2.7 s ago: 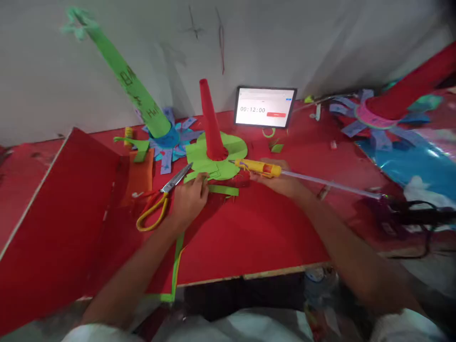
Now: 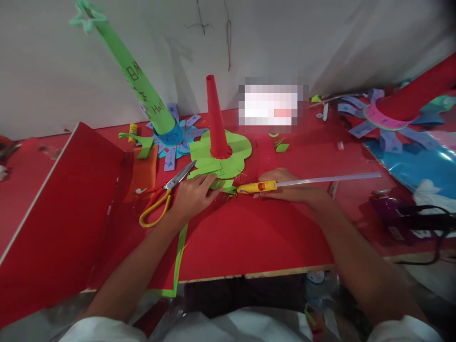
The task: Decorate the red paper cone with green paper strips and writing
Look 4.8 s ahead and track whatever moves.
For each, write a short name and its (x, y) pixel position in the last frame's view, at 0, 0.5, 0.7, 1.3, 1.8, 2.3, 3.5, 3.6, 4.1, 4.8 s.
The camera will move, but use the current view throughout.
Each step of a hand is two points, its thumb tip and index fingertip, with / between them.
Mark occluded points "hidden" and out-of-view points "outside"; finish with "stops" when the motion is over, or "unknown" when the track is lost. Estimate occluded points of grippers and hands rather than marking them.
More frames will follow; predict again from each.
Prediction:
yellow hot glue gun: (260, 187) (260, 186) (260, 187) (258, 189) (259, 186) (258, 182) (251, 169) stops
short green paper strip: (224, 187) (225, 188) (225, 188) (225, 188) (225, 189) (225, 188) (230, 184) (234, 190) (234, 187) (237, 186)
left hand: (221, 189)/(216, 178) (217, 186)/(218, 180) (216, 186)/(218, 179) (217, 186)/(219, 179) (216, 186)/(218, 180) (220, 187)/(215, 185) (230, 191)/(222, 198) (235, 195)/(225, 199) (235, 195)/(228, 200) (233, 195)/(228, 203)

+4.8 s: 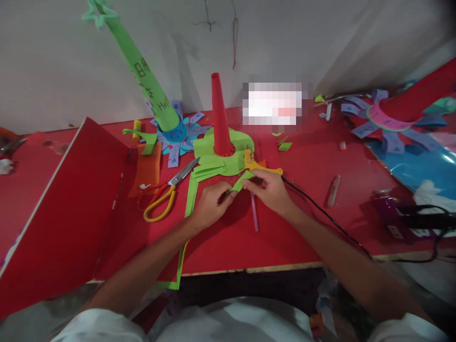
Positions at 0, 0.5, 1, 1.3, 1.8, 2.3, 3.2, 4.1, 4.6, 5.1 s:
short green paper strip: (241, 182) (232, 200) (228, 193) (230, 197) (230, 201) (231, 201) (234, 201) (234, 200) (234, 204) (240, 201)
left hand: (236, 192)/(231, 199) (230, 192)/(232, 194) (227, 188)/(227, 191) (228, 190)/(229, 192) stops
right hand: (240, 182)/(247, 187) (235, 193)/(235, 194) (244, 183)/(248, 195) (239, 189)/(237, 188) (240, 190)/(238, 192) (238, 192)/(235, 189) (246, 182)/(241, 184) (243, 184)/(250, 194) (235, 193)/(237, 192) (241, 187)/(238, 189)

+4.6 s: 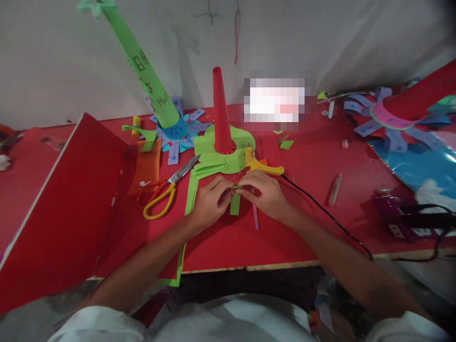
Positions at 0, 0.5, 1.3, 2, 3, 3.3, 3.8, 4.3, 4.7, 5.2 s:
right hand: (235, 191)/(238, 190) (242, 185)/(239, 187) (244, 181)/(245, 185) (250, 177)/(246, 187) (245, 182)/(249, 185) (245, 181)/(251, 185) (240, 186)/(237, 181) (239, 188)/(237, 188) (241, 186)/(239, 185) (237, 190)/(238, 191)

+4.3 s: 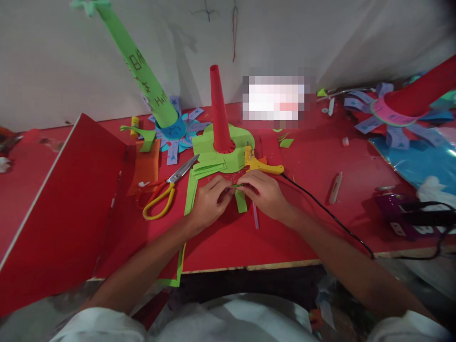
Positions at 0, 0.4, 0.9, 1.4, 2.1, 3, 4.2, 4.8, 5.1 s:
right hand: (238, 188)/(236, 188) (240, 186)/(238, 185) (236, 190)/(238, 190) (246, 180)/(241, 185) (238, 189)/(241, 193) (240, 186)/(240, 193) (242, 183)/(237, 187) (238, 189)/(240, 192) (242, 186)/(240, 191)

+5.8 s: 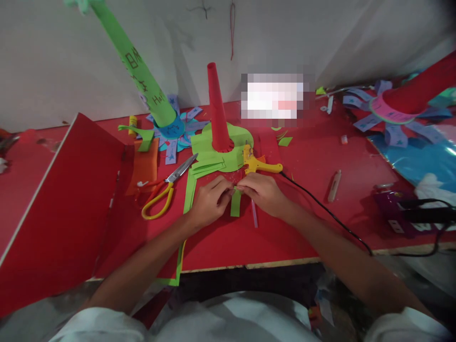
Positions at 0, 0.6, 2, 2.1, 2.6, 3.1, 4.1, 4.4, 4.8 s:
left hand: (231, 190)/(232, 194) (228, 188)/(230, 192) (229, 188)/(231, 191) (228, 188)/(231, 191) (229, 188)/(230, 191) (229, 191)/(231, 195) (227, 189)/(232, 191) (228, 187)/(230, 190) (226, 183)/(224, 185)
right hand: (237, 188)/(237, 193) (247, 177)/(232, 176) (237, 186)/(236, 187) (236, 187)/(236, 188) (235, 188)/(236, 188) (234, 190)/(240, 193) (238, 187)/(238, 194) (236, 187)/(234, 186) (236, 185)/(237, 189)

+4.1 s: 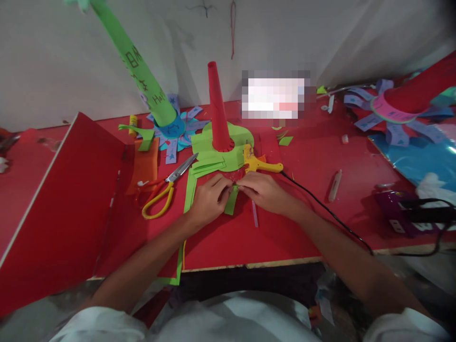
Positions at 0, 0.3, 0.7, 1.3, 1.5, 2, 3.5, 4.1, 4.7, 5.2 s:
short green paper strip: (232, 200) (233, 199) (230, 196) (230, 201) (231, 201) (233, 201) (236, 199) (242, 199) (244, 199) (247, 202)
left hand: (227, 189)/(233, 190) (229, 186)/(231, 189) (226, 183)/(224, 185) (229, 187)/(233, 186) (229, 187)/(233, 186) (228, 188)/(231, 189) (220, 184)/(224, 185) (229, 188)/(232, 188) (230, 185)/(232, 179) (229, 185)/(233, 187)

